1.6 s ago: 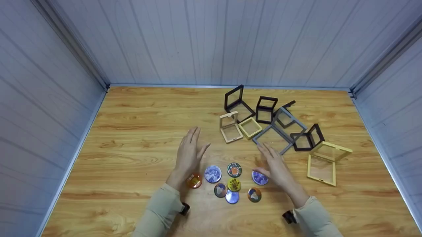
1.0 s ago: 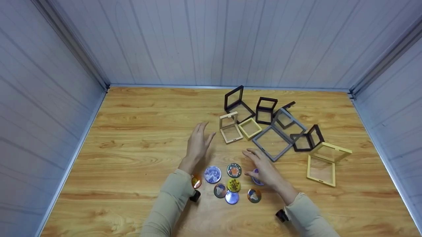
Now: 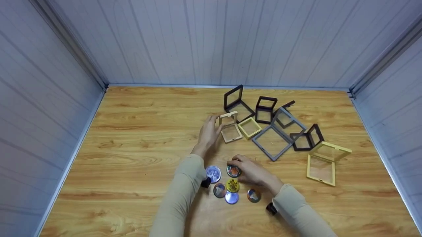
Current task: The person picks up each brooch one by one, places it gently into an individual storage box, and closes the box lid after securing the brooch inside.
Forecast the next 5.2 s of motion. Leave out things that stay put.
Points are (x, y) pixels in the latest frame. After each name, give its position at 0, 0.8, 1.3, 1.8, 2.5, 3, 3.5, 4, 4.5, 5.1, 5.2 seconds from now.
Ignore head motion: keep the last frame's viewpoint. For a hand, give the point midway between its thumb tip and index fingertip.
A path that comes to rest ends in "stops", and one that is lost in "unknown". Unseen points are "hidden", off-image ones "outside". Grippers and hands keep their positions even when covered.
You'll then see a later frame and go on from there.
small beige display box: (230, 128) (231, 129) (230, 131) (230, 136) (229, 144) (229, 148) stops
black brooch with orange center: (233, 170) (234, 171) (234, 171) (235, 167) (237, 158) (234, 154) stops
left hand: (220, 118) (221, 118) (221, 122) (220, 127) (218, 136) (218, 139) stops
right hand: (231, 169) (230, 170) (230, 170) (230, 167) (232, 156) (230, 152) (228, 151) (227, 151) (226, 152) (233, 153) (234, 153)

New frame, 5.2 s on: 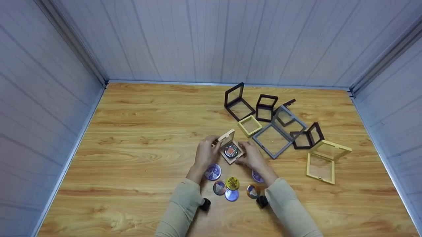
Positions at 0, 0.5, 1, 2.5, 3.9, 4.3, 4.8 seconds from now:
small beige display box: (230, 147) (231, 148) (232, 149) (230, 149) (200, 138) (190, 136) (179, 133)
black brooch with orange center: (231, 151) (231, 151) (231, 151) (230, 149) (200, 138) (190, 136) (179, 133)
left hand: (218, 139) (222, 142) (228, 153) (226, 154) (192, 143) (183, 141) (171, 140)
right hand: (234, 151) (235, 152) (235, 152) (237, 153) (249, 130) (248, 131) (245, 132)

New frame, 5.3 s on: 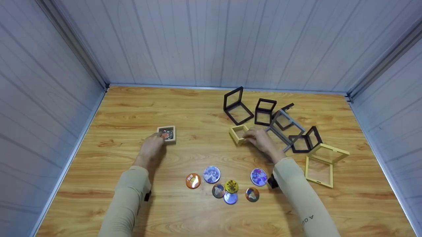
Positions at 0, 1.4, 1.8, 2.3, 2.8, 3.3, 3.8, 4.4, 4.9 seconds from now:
black brooch with orange center: (167, 134) (159, 131) stops
small yellow display box: (240, 134) (242, 140) (242, 142) (241, 144) (239, 145) (237, 146) stops
left hand: (161, 142) (163, 135) (188, 139) (217, 145) (229, 140) (229, 137) (227, 139) (223, 142) (218, 144)

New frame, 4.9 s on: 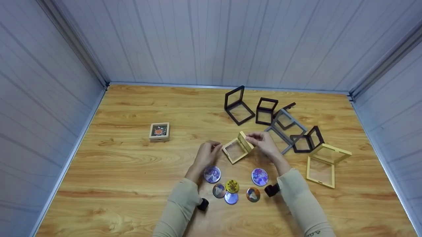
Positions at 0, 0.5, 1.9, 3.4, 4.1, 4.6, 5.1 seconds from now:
orange brooch: (193, 180) (193, 180) (194, 181) (207, 167) (227, 153) (236, 148) (237, 149)
left hand: (219, 144) (205, 151) (194, 180) (207, 165) (226, 150) (235, 147) (236, 147)

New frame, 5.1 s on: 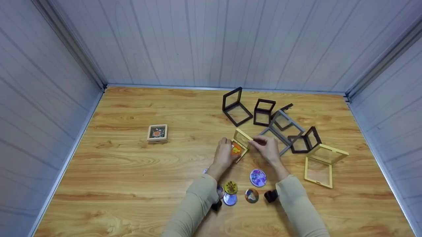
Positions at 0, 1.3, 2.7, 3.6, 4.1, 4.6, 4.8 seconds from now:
small yellow display box: (237, 147) (237, 147) (234, 149) (235, 149) (234, 149) (223, 146) (217, 145)
orange brooch: (235, 150) (235, 149) (235, 149) (235, 149) (235, 149) (223, 145) (217, 144)
left hand: (234, 149) (224, 151) (224, 149) (224, 146) (225, 150) (215, 149) (211, 148)
right hand: (248, 138) (248, 139) (235, 157) (237, 154) (251, 150) (274, 142) (286, 137)

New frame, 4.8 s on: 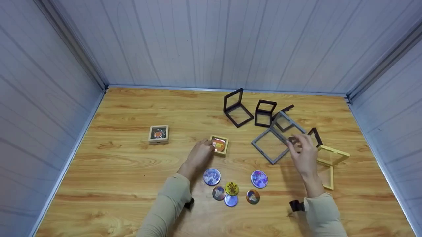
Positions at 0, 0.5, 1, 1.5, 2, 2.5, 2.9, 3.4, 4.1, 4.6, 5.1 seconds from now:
small yellow display box: (218, 145) (205, 141) (194, 137) (187, 135) stops
orange brooch: (218, 145) (205, 141) (194, 137) (187, 134) stops
large gray display box: (278, 138) (278, 138) (278, 137) (277, 137) (269, 139) (262, 140) (257, 142) (253, 144) (245, 149) stops
left hand: (212, 149) (200, 145) (188, 142) (182, 139) (180, 138) (179, 136) (184, 141) (202, 159) (212, 174) stops
right hand: (287, 138) (299, 129) (298, 128) (297, 129) (290, 130) (281, 131) (277, 133) (272, 136) (264, 139) stops

